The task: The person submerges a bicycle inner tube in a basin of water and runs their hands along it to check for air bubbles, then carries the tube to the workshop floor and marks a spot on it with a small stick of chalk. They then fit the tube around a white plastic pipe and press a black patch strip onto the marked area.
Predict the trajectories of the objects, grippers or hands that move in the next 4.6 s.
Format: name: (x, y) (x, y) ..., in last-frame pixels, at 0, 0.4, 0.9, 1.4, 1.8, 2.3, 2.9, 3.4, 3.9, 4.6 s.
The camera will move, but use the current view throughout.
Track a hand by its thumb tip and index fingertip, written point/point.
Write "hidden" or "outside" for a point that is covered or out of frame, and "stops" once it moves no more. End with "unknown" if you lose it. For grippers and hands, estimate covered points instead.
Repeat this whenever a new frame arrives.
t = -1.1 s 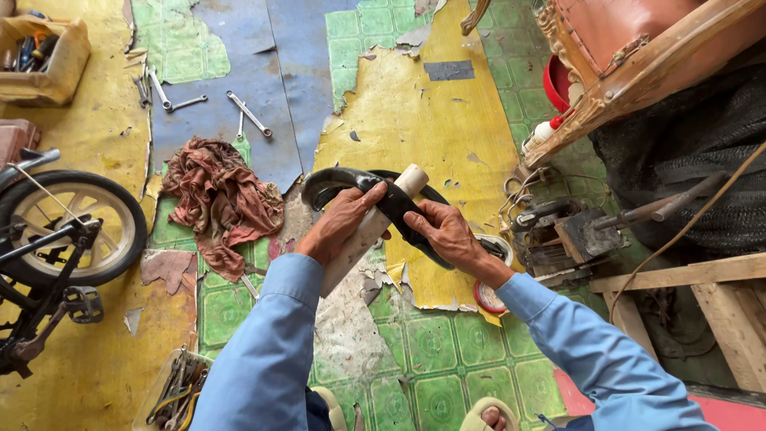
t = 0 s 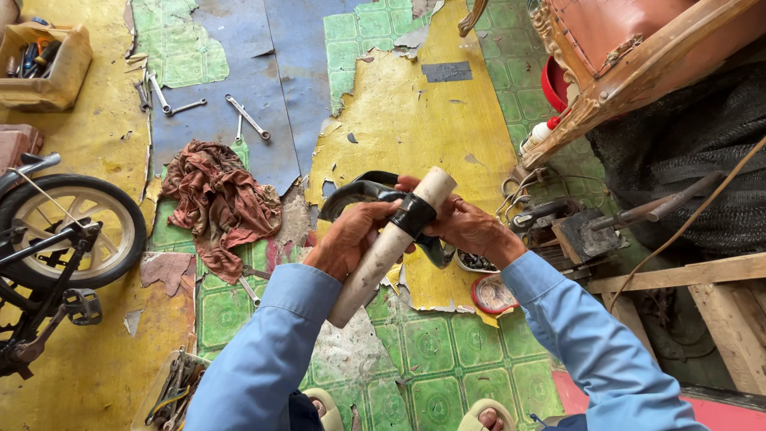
black bicycle inner tube: (383, 201) (401, 211) (408, 215) (400, 195) (326, 160) (310, 151) (332, 147) (304, 125) (304, 132) (329, 142)
white plastic pipe: (390, 247) (395, 255) (414, 267) (418, 234) (369, 179) (354, 168) (375, 163) (333, 159) (328, 175) (354, 180)
dirty reddish rag: (219, 204) (219, 204) (219, 204) (219, 204) (219, 204) (219, 204) (235, 236) (372, 304) (411, 293) (408, 245)
thin wooden stick: hidden hidden (453, 240) (424, 193) (401, 156) (374, 111) (401, 113) (378, 115) (354, 116) hidden
left hand: (396, 204)/(407, 215) (401, 210)/(411, 226) (402, 205)/(461, 239) (387, 180)/(426, 194) (333, 138)/(367, 146) (319, 140)/(350, 136) (340, 127)/(375, 131) (290, 119)/(332, 119) (281, 128)/(334, 127) (316, 135)/(360, 135)
right hand: (425, 230)/(402, 183) (425, 235)/(409, 199) (419, 211)/(404, 202) (426, 190)/(416, 165) (357, 300)/(348, 289) (279, 259)/(283, 251) (307, 253)/(311, 250) (401, 210)/(396, 209) (436, 276)/(435, 259) (440, 211)/(433, 221)

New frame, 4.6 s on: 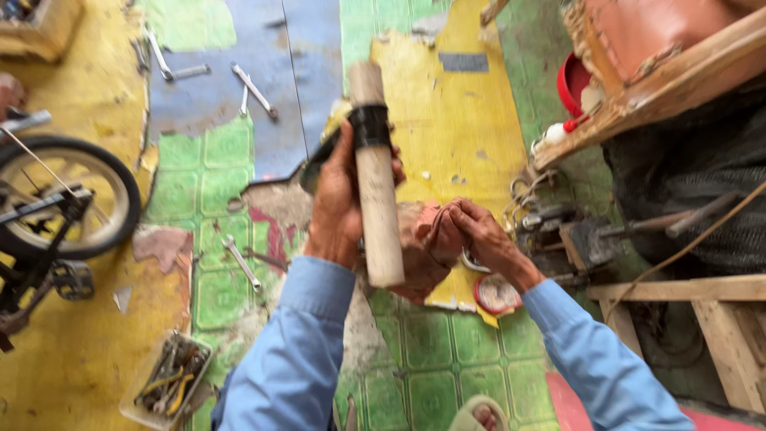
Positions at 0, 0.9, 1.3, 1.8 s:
black bicycle inner tube: (353, 132) (381, 176) (388, 182) (373, 179)
white plastic pipe: (376, 175) (401, 217) (413, 222) (401, 213)
dirty reddish rag: (421, 245) (447, 214) (453, 240) (439, 244)
thin wooden stick: hidden (438, 179) (432, 175) (425, 169)
left hand: (340, 122)/(386, 127) (396, 161)/(423, 181) (410, 168)/(437, 188) (388, 160)/(427, 173)
right hand: (454, 211)/(445, 221) (447, 181)/(433, 156) (448, 182)/(439, 156) (440, 205)/(426, 185)

